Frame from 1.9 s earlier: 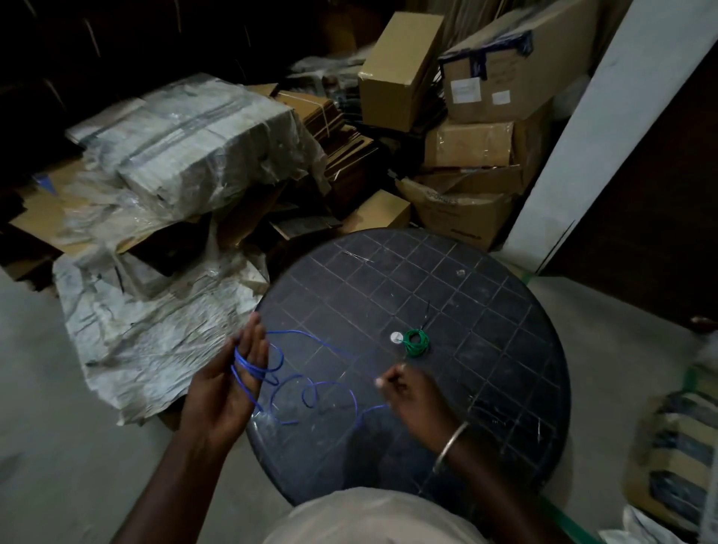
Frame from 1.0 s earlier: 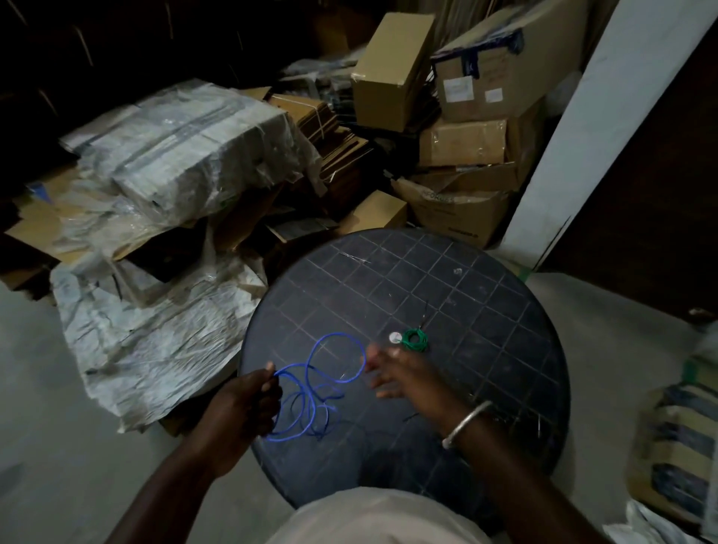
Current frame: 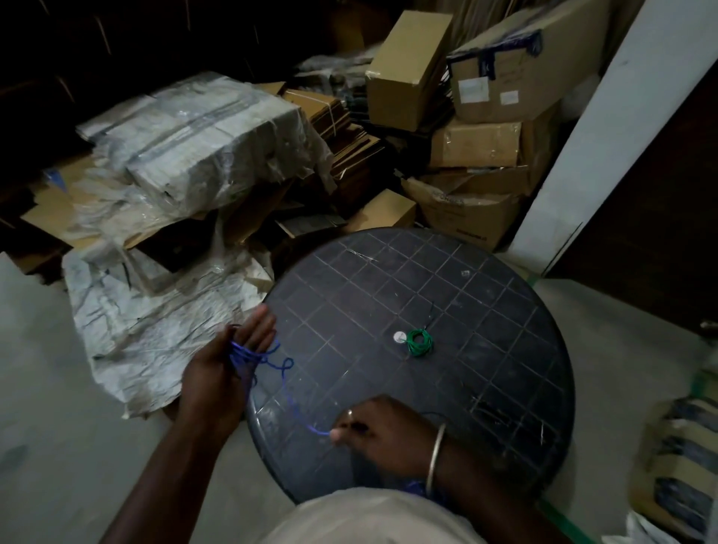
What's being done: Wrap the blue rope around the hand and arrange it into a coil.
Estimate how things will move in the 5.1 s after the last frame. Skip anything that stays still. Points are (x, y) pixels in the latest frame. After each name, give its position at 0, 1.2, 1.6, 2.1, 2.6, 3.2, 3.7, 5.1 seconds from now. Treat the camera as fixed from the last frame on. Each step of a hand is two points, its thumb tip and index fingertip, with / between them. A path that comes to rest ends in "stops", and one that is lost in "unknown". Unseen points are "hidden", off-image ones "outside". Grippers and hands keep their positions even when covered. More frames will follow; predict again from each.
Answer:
blue rope: (256, 361) (291, 355) (314, 385) (286, 339) (336, 400) (286, 348) (337, 403) (335, 376)
left hand: (241, 325)/(256, 319) (305, 361)/(310, 344) (303, 354)/(294, 380) (264, 327)/(251, 327) (340, 383)/(331, 404) (276, 324)/(288, 308) (323, 366)/(335, 399) (313, 344)/(321, 352)
right hand: (334, 430)/(338, 435) (328, 404)/(328, 405) (414, 334)/(418, 351) (385, 363)/(398, 384) (359, 367)/(374, 375) (363, 397)/(375, 398) (385, 352)/(382, 351) (352, 400)/(359, 393)

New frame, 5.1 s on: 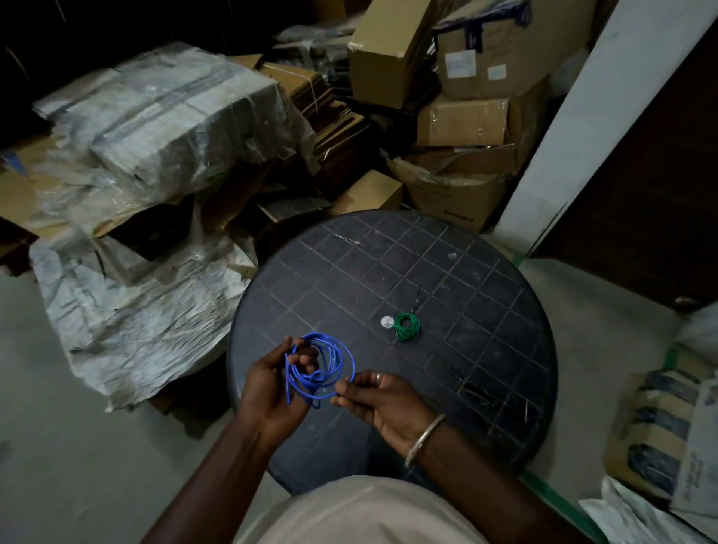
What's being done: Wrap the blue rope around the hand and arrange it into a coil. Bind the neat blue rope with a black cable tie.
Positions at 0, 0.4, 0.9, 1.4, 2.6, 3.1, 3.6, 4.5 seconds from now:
blue rope: (320, 368) (324, 366) (321, 404) (313, 398) (319, 368) (327, 359) (323, 383) (316, 390)
black cable tie: (415, 395) (415, 395) (415, 395) (417, 367) (343, 390) (344, 332) (351, 348) (330, 342)
left hand: (296, 336)/(304, 344) (299, 339)/(306, 358) (309, 381)/(300, 398) (299, 368)/(288, 388) (298, 329)/(293, 361) (307, 331)/(302, 356) (311, 358)/(352, 352) (303, 362)/(332, 367)
right hand: (338, 391)/(344, 385) (346, 396)/(352, 387) (437, 418)/(445, 417) (414, 390)/(415, 390) (356, 396)/(357, 399) (349, 373)/(366, 384) (349, 384)/(360, 393) (339, 403)/(350, 409)

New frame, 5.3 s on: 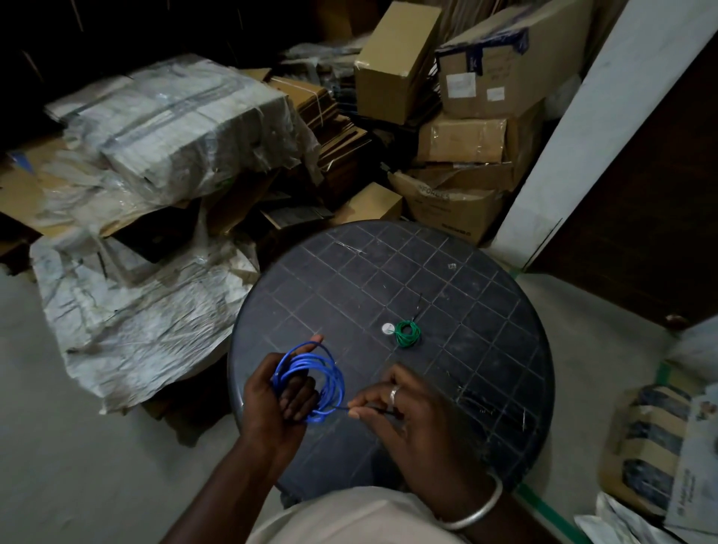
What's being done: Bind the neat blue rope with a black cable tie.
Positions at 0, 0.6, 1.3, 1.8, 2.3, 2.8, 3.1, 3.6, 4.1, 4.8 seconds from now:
blue rope: (311, 382) (328, 400) (332, 423) (339, 443) (340, 446) (341, 443) (344, 443) (342, 437) (344, 439) (334, 405)
black cable tie: (340, 407) (323, 352) (348, 393) (368, 416) (372, 416) (372, 404) (373, 410) (363, 394) (365, 398) (364, 362)
left hand: (298, 355)/(328, 346) (315, 368)/(345, 359) (326, 369)/(347, 375) (348, 390)/(360, 398) (348, 391)/(360, 397) (349, 389)/(363, 397) (350, 388)/(362, 395) (349, 383)/(360, 393) (356, 388)/(363, 390) (318, 368)/(328, 359)
right hand: (355, 407)/(355, 404) (351, 402)/(362, 418) (375, 383)/(373, 382) (387, 375)/(386, 372) (378, 381)/(368, 372) (373, 364)/(371, 361) (371, 365)/(369, 364) (365, 383)/(366, 379) (364, 368)/(364, 368) (397, 338)/(396, 337)

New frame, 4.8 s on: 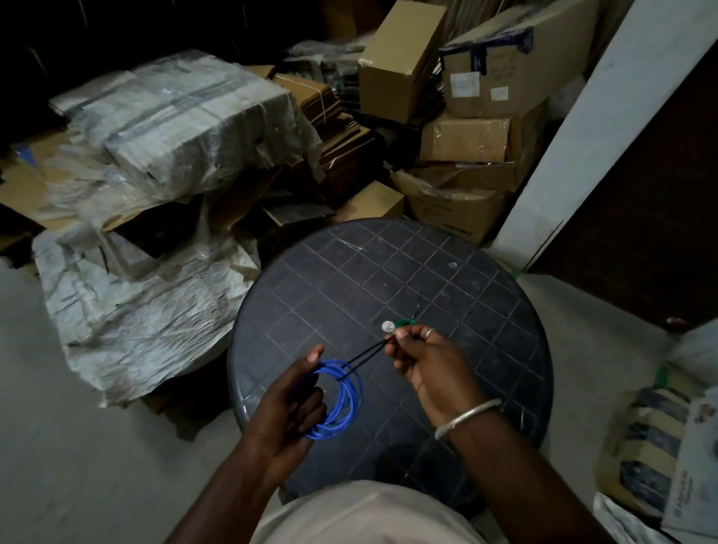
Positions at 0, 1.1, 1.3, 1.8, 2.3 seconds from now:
blue rope: (333, 398) (343, 388) (331, 378) (381, 347) (388, 343)
black cable tie: (363, 357) (369, 350) (346, 345) (380, 320) (387, 318)
left hand: (318, 361)/(328, 353) (336, 354)/(348, 355) (316, 349)/(332, 348) (370, 335)/(369, 347) (381, 344)/(373, 345)
right hand: (396, 333)/(395, 332) (415, 303)/(405, 306) (347, 367)/(345, 380) (390, 344)/(391, 347) (395, 348)/(400, 347)

